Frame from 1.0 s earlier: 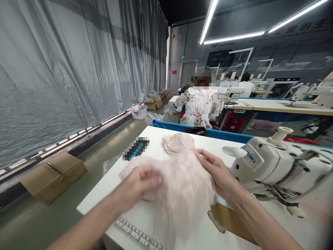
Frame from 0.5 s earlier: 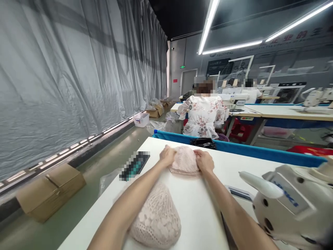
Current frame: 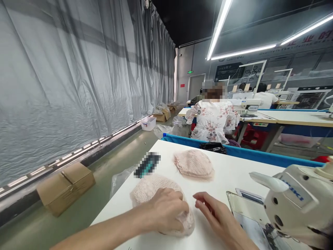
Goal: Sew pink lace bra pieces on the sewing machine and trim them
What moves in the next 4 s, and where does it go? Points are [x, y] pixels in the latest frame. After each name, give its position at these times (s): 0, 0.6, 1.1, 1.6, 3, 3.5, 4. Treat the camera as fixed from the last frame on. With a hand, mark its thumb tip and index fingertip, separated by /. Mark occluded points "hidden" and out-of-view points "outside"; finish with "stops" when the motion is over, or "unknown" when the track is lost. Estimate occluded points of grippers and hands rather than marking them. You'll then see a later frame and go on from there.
pink lace bra piece: hidden [175, 218] [160, 218] outside hidden outside outside
left hand: [182, 218]/[186, 213] [177, 205]/[178, 207] [148, 173]/[155, 179] outside outside unknown
right hand: [195, 197]/[193, 200] [186, 207]/[192, 229] [247, 206]/[225, 207] unknown

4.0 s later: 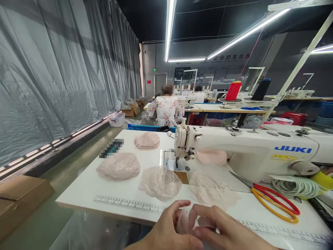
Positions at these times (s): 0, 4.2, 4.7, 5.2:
sheer pink mesh piece: [190, 224] [298, 243] outside outside
left hand: outside/[192, 207] [304, 234]/[278, 224] outside outside

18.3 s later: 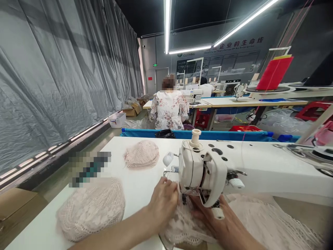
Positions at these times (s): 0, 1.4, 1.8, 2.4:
pink lace bra piece: [183, 221] [181, 213] [182, 213] [179, 200]
left hand: [176, 197]/[174, 204] [184, 225]/[186, 233] [187, 226]/[187, 233] [187, 219]/[189, 213]

